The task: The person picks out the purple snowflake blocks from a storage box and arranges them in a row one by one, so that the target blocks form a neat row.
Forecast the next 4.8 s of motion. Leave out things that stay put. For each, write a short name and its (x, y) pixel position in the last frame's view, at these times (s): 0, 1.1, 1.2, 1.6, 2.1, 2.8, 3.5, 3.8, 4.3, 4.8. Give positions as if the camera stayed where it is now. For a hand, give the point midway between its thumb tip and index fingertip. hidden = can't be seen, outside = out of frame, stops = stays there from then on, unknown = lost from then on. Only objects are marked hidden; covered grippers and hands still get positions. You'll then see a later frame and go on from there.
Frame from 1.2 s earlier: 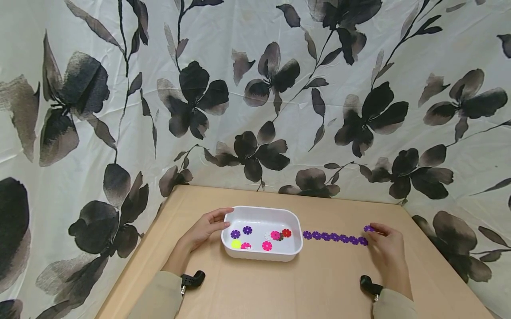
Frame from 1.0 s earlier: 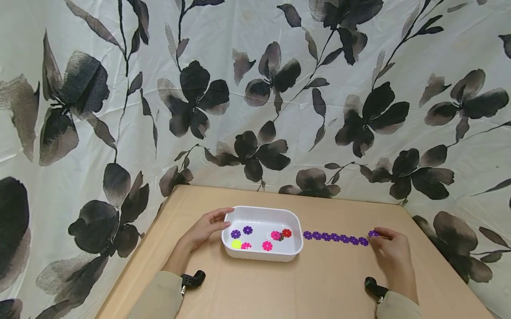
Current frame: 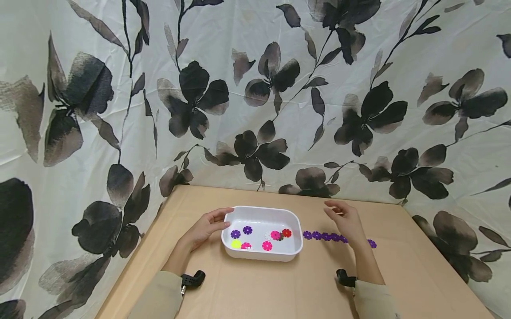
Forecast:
purple snowflake block: (248, 230) (248, 230) (248, 230) (247, 230) (249, 231) (280, 215) (339, 209) (356, 212) (375, 224) (379, 237)
right hand: (325, 206) (244, 225) (244, 225) (242, 233) (246, 235) (279, 218) (339, 211) (357, 213) (376, 227) (381, 240)

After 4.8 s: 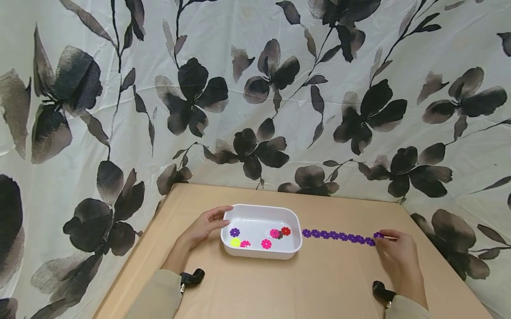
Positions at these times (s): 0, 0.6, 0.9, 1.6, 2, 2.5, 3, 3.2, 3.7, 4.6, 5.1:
purple snowflake block: (235, 232) (235, 232) (235, 232) (235, 232) (235, 232) (235, 232) (235, 232) (235, 232) (244, 232) (250, 219) (297, 203)
right hand: (380, 238) (380, 233) (358, 216) (292, 209) (259, 215) (239, 222) (232, 232) (233, 235) (240, 234) (247, 221) (295, 204)

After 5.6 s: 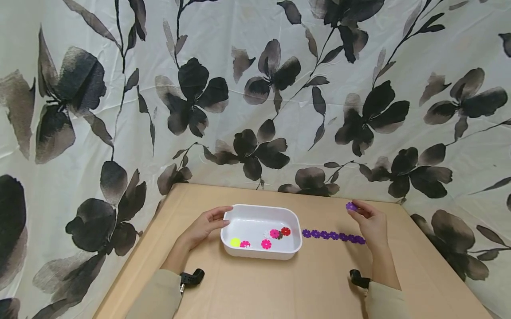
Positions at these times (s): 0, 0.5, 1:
purple snowflake block: (350, 206) (380, 227) (389, 240)
right hand: (351, 206) (381, 227) (391, 240)

